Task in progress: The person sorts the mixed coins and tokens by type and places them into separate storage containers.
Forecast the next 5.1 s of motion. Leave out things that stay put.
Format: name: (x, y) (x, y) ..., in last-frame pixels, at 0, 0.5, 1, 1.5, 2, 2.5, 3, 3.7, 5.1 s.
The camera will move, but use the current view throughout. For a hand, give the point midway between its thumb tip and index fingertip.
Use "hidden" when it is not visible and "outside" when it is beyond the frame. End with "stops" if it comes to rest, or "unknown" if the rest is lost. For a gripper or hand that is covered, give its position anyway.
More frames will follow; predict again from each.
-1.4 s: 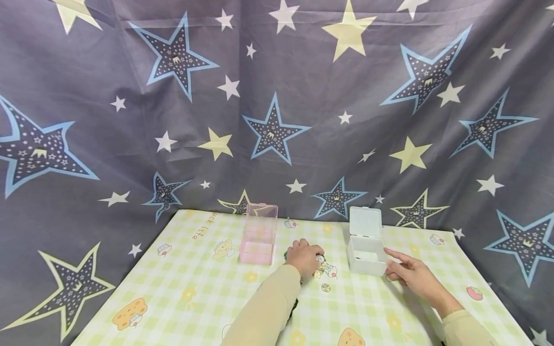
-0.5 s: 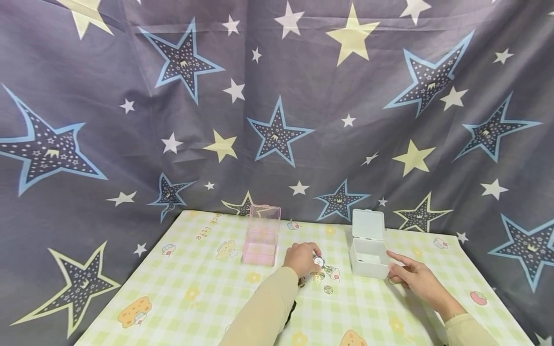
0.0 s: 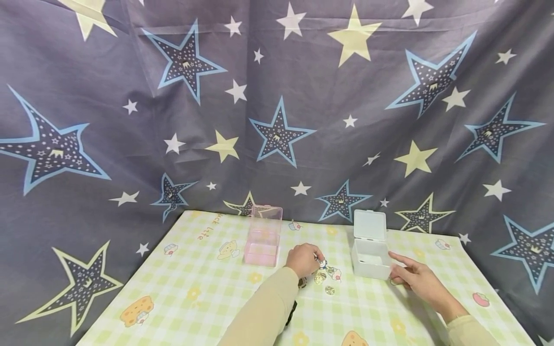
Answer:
black and white poker chip: (322, 263) (323, 262) (322, 254) (329, 249) (343, 252) (353, 254) (357, 256) hidden hidden
left hand: (312, 261) (315, 258) (313, 250) (320, 247) (334, 250) (344, 251) (347, 252) (347, 249) (301, 267)

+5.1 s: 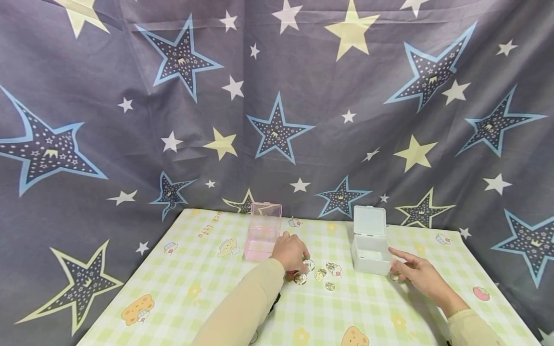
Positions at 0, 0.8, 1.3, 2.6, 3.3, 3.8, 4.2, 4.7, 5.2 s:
white poker chip: (308, 264) (311, 263) (312, 265) (326, 247) (353, 250) (358, 251) hidden hidden hidden
left hand: (301, 264) (302, 263) (303, 264) (317, 244) (344, 247) (349, 248) (346, 250) (307, 258) (294, 277)

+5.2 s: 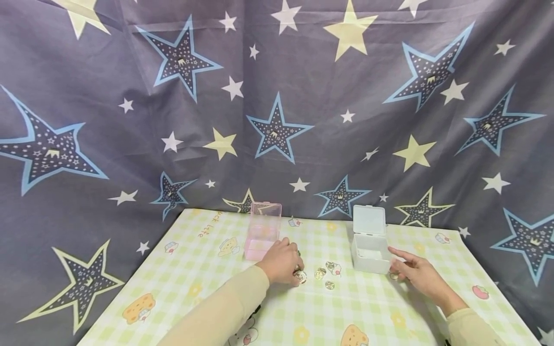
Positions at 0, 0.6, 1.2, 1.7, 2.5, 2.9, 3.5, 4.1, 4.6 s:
white patterned poker chip: (300, 276) (300, 275) (304, 276) (313, 263) (351, 250) (357, 250) hidden hidden hidden
left hand: (294, 276) (290, 275) (299, 279) (305, 260) (341, 248) (348, 247) (349, 248) (309, 238) (292, 246)

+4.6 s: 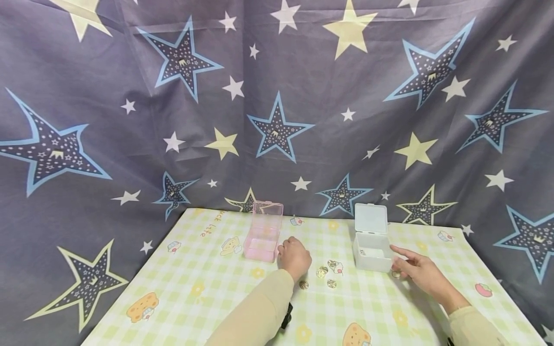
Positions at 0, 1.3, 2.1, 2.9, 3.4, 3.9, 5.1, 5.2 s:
green poker chip: hidden (311, 256) (312, 254) (341, 246) (351, 248) (356, 249) hidden hidden
left hand: (293, 245) (304, 256) (304, 250) (330, 243) (341, 245) (346, 246) (324, 237) (314, 234)

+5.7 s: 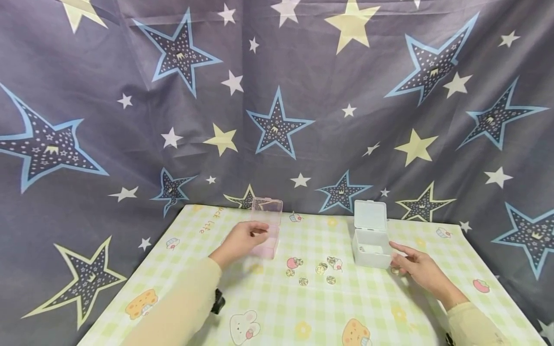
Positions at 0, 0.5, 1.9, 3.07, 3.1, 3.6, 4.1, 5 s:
small gold coin: (331, 280) (331, 280) (331, 280) (331, 281) (331, 281) (331, 280) (329, 279) (310, 259)
left hand: (262, 230) (233, 235) (244, 237) (250, 236) stops
right hand: (383, 247) (388, 236) (324, 270) (325, 281) (325, 281) (326, 281) (325, 280) (303, 256)

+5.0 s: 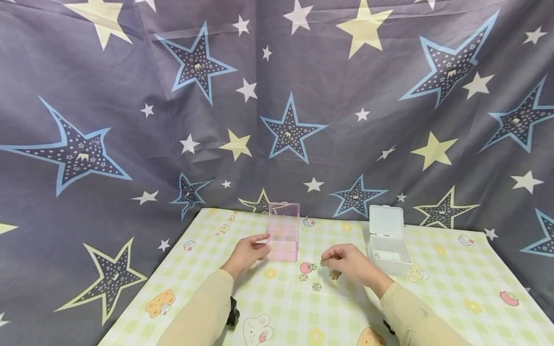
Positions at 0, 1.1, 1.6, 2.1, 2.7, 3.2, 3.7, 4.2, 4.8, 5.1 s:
small gold coin: (323, 263) hidden (284, 256) stops
small gold coin: (345, 266) (345, 266) (345, 266) (345, 266) (345, 264) (344, 264) (340, 263) (325, 252) (295, 246) hidden
right hand: (316, 261) (291, 242) (320, 241) (334, 257) (338, 265) (339, 266) (335, 262) (318, 249) (289, 242) (292, 243)

